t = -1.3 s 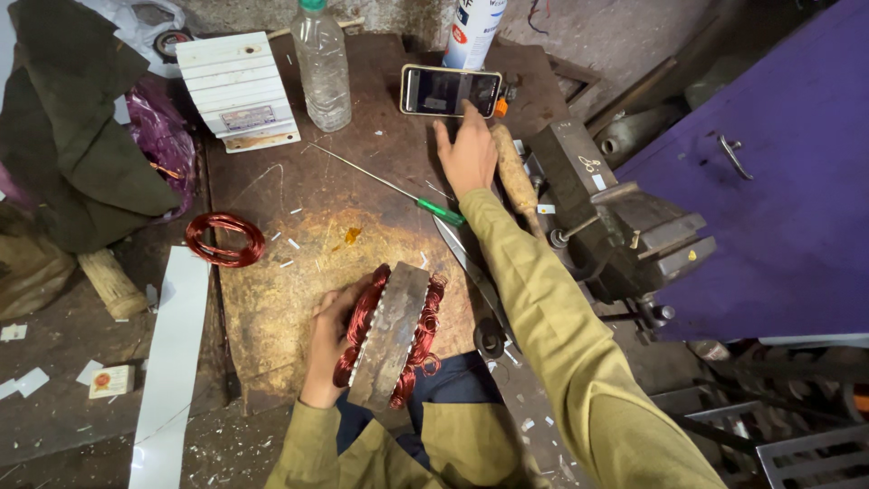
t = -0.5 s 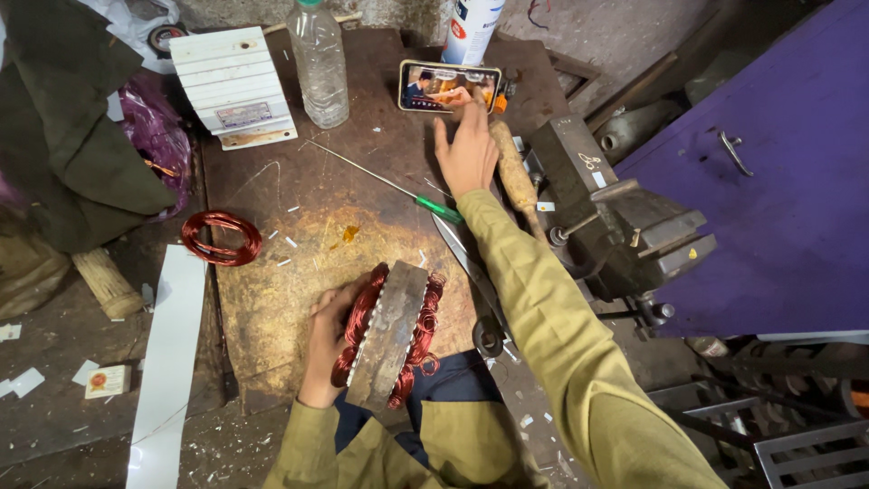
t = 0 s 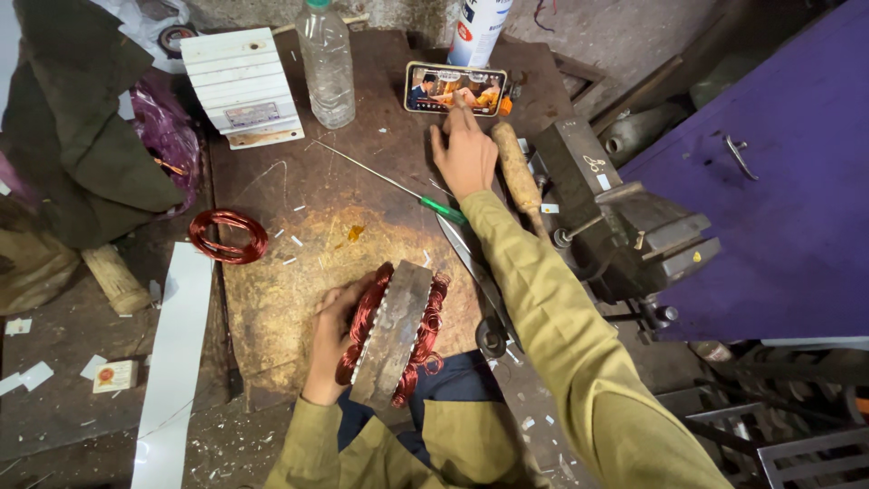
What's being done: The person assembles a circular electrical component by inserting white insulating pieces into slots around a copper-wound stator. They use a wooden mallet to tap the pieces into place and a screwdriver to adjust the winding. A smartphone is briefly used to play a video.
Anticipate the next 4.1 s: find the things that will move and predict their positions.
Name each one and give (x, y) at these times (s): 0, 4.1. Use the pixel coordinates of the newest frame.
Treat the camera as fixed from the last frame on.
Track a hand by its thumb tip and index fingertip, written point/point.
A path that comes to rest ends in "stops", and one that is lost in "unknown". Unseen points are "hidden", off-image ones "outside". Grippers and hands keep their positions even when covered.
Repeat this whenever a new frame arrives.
left hand: (382, 312)/(374, 274) (353, 286)/(342, 258)
right hand: (436, 129)/(450, 124) (314, 251)/(301, 226)

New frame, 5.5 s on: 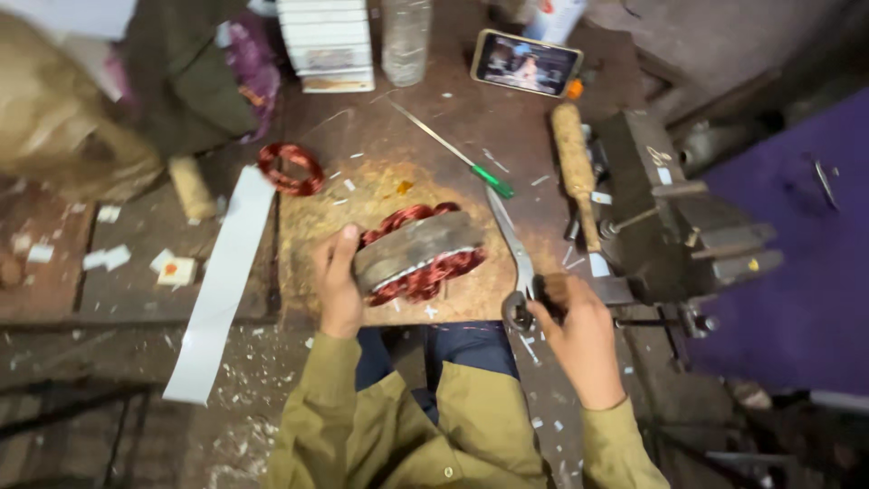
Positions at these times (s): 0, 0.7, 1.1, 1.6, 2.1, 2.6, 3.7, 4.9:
black-handled scissors: (523, 269) (618, 239) (351, 401) (227, 412) (259, 398) (350, 405) (541, 250) (424, 395)
long white insulation strip: (221, 283) (227, 273) (227, 274) (208, 277) (194, 286) (221, 268) stops
small white insulation piece: hidden hidden hidden hidden (200, 359) (328, 357) (308, 369) (369, 357)
left hand: (347, 232)/(366, 239) (201, 388)/(210, 379) (220, 371)/(231, 361) (209, 360)/(223, 351) (202, 364)/(214, 357) (328, 361)/(326, 359) (317, 364)/(313, 363) (372, 358)/(382, 346)
right hand: (529, 301)/(548, 278) (630, 232)/(613, 214) (440, 393)/(420, 386) (327, 404)/(338, 384) (353, 399)/(359, 383) (408, 449)/(400, 386) (534, 303)/(561, 264) (449, 440)/(459, 413)

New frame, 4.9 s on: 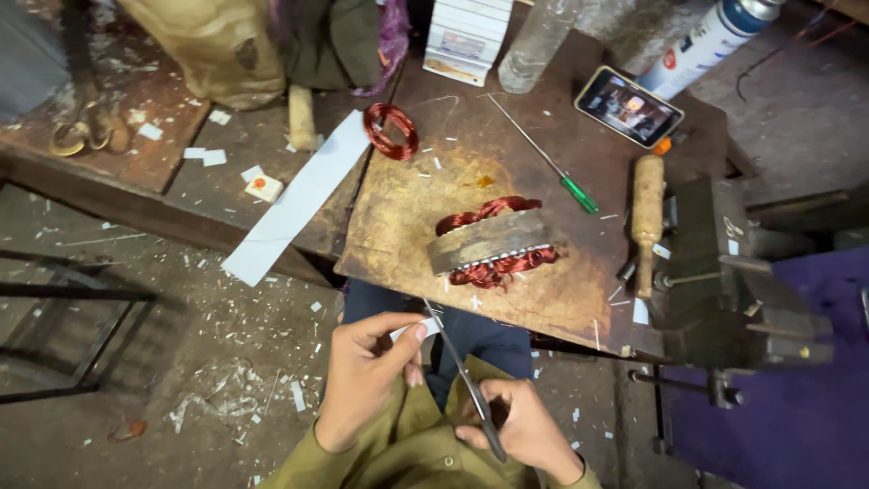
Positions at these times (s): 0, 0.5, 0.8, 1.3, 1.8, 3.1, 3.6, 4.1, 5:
copper-wound stator: (494, 242) (494, 242) (494, 242) (494, 242) (494, 242) (487, 253) (482, 246) (485, 250) (479, 267)
black-handled scissors: (466, 380) (617, 312) (616, 296) stops
small white insulation piece: (417, 330) (398, 333) (440, 347) (470, 385) (472, 373) hidden hidden hidden hidden
left hand: (420, 332)/(430, 325) (398, 342)/(394, 327) (425, 356)/(429, 350) (464, 389)/(460, 367) (454, 368)/(451, 365) (438, 237)/(446, 251) (443, 234)/(458, 202) (457, 245)/(475, 216) (462, 237)/(480, 216)
right hand: (455, 438)/(469, 417) (577, 352)/(622, 358) (554, 329)/(573, 308) (471, 384)/(476, 374) (469, 377)/(470, 372) (500, 285)/(515, 275) (494, 283)/(514, 273) (505, 285)/(517, 269) (491, 298)/(496, 283)

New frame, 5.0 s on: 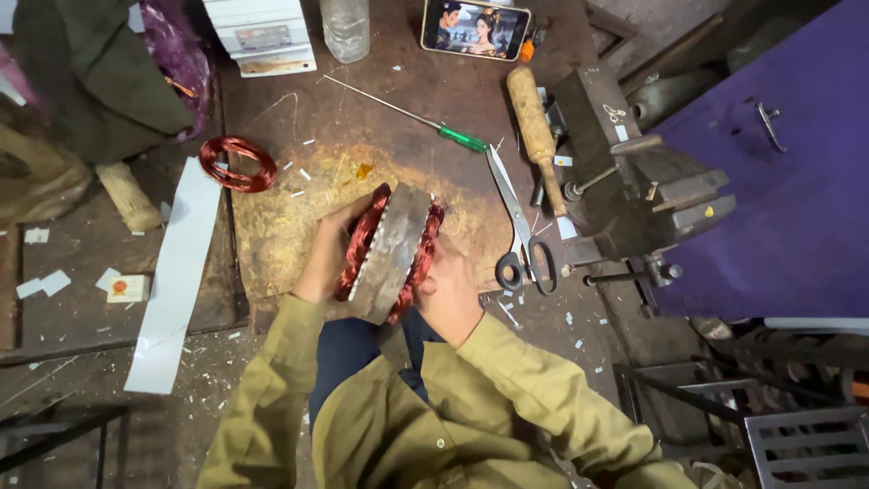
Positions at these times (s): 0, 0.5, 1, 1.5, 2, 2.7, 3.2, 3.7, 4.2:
copper-wound stator: (391, 253) (381, 252) (373, 253) (358, 260) (366, 256) (364, 251) (362, 253) (347, 252) (322, 256)
left hand: (366, 228)/(375, 198) (347, 214)/(368, 202) (348, 212)/(359, 191) (337, 242)/(341, 207) (336, 229)/(345, 203) (338, 208)/(356, 195) (328, 250)/(331, 213) (330, 250)/(328, 223) (303, 254)/(303, 233)
right hand: (416, 277)/(415, 260) (409, 277)/(410, 253) (413, 263)/(428, 258) (396, 271)/(400, 250) (406, 258)/(417, 247) (404, 260)/(411, 247) (407, 247)/(415, 252) (404, 246)/(415, 244) (396, 247)/(408, 252)

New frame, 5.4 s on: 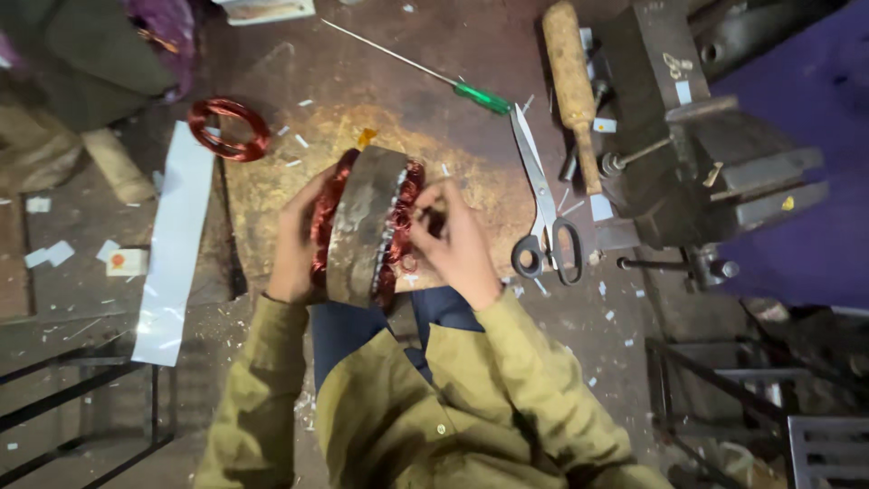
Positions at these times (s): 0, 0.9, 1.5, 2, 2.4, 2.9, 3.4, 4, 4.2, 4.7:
copper-wound stator: (367, 225) (373, 207) (342, 209) (320, 227) (350, 229) (355, 232) (370, 213) (377, 236) (374, 231) (374, 226)
left hand: (329, 200)/(332, 162) (278, 183)/(303, 184) (320, 205)/(310, 193) (290, 206)/(290, 175) (278, 208)/(279, 177) (359, 327)/(337, 302) (276, 227)/(304, 187) (311, 277)/(325, 268) (308, 266)/(323, 259) (303, 251)/(323, 240)
right hand: (415, 221)/(430, 204) (460, 274)/(470, 265) (398, 267)/(396, 252) (396, 274)/(387, 256) (418, 283)/(425, 251) (399, 224)/(403, 200) (430, 232)/(441, 230) (399, 276)/(400, 255) stops

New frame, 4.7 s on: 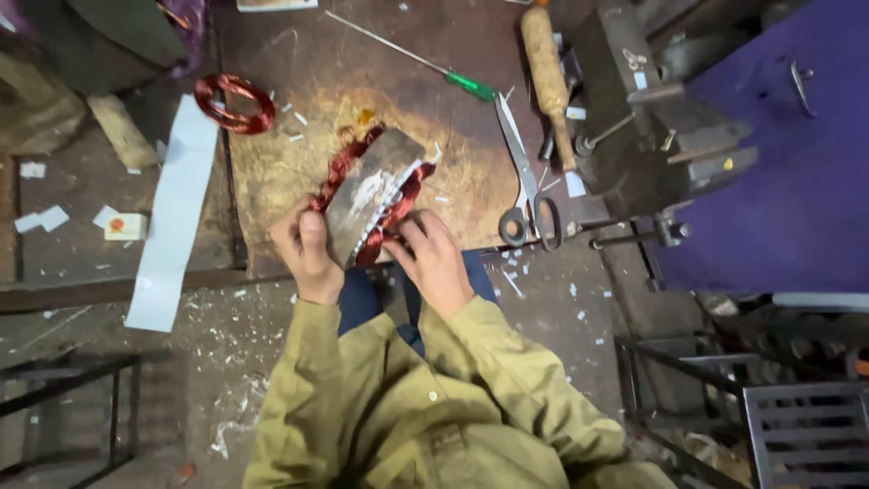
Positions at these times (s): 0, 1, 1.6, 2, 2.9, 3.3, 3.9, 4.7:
copper-wound stator: (372, 197) (384, 204) (370, 203) (374, 196) (376, 191) (392, 201) (395, 175) (392, 179)
left hand: (310, 212)/(324, 210) (308, 201)/(319, 193) (290, 191)/(309, 183) (295, 266)/(263, 230) (337, 210)/(339, 231) (352, 213)/(352, 226) (354, 156)/(344, 190) (347, 160)/(341, 193)
right hand: (389, 244)/(400, 229) (412, 257)/(397, 244) (412, 254)/(396, 243) (451, 210)/(463, 164) (420, 238)/(422, 221) (425, 243)/(420, 224) (434, 227)/(432, 207) (422, 239)/(409, 227)

